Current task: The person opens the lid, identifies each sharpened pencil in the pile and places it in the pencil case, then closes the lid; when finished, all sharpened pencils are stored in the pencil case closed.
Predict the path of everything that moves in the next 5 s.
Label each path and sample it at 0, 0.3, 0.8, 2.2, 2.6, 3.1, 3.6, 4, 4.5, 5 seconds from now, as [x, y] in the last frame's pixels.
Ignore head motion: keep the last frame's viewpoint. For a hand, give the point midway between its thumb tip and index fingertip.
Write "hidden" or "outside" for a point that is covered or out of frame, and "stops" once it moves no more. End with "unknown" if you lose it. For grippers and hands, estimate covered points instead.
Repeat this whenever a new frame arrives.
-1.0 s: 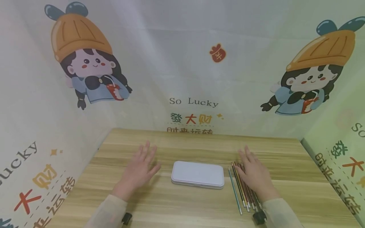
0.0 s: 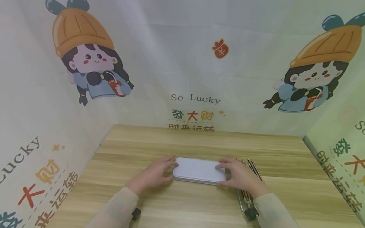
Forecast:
white hinged pencil case: [200, 171] [199, 171] [199, 171] [199, 171] [199, 171] [199, 171] [200, 170] [200, 168] [200, 164] [200, 163]
right hand: [211, 171] [211, 171] [211, 171] [212, 171] [212, 170] [212, 169] [212, 163] [213, 153] [215, 146] [215, 146]

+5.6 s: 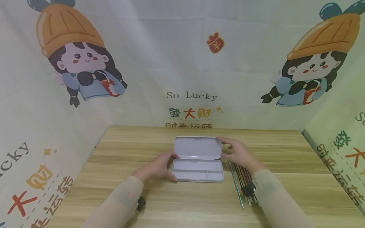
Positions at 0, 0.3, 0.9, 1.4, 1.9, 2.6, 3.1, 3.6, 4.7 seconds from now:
black sharpened pencil: hidden hidden [262, 178] [262, 178] [263, 178] [262, 177] [259, 171] [255, 167] [228, 164]
right hand: [212, 143] [214, 143] [237, 147] [245, 159] [246, 163] [244, 163] [243, 162] [240, 159] [217, 161]

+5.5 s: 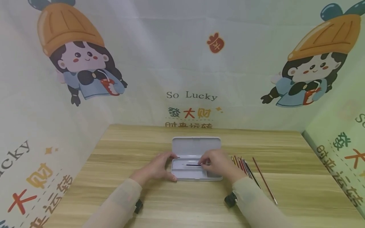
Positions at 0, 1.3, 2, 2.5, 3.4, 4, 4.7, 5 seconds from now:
black sharpened pencil: [205, 165] [197, 168] stops
right hand: [196, 161] [189, 163] [205, 161] [221, 162] [241, 167] [243, 167] stops

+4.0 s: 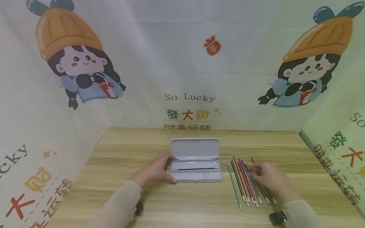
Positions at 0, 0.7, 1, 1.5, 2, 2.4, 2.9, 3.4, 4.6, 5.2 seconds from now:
black sharpened pencil: [255, 181] [258, 180] [258, 180] [257, 178] [254, 176] [245, 173] [237, 171] [223, 167] [201, 165] [196, 167]
right hand: [242, 168] [242, 168] [243, 168] [241, 166] [234, 165] [229, 165] [222, 164] [211, 164] [190, 162] [185, 163]

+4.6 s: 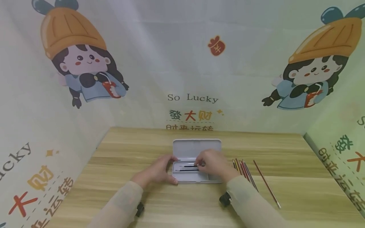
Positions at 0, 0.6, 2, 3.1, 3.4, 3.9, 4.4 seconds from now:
right hand: [192, 163] [187, 163] [201, 163] [230, 165] [235, 166] [241, 169] [240, 169]

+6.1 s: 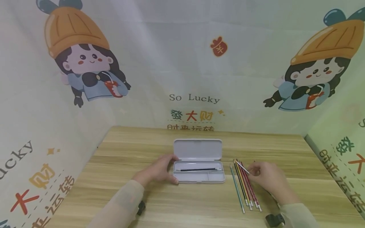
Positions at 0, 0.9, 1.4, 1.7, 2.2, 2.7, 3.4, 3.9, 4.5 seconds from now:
black and silver striped pencil: [255, 179] [232, 170] [223, 168] [215, 167] [207, 166] [199, 166] stops
right hand: [238, 170] [222, 166] [212, 164] [207, 163] [198, 163] [190, 163] [189, 163] [200, 163] [218, 165]

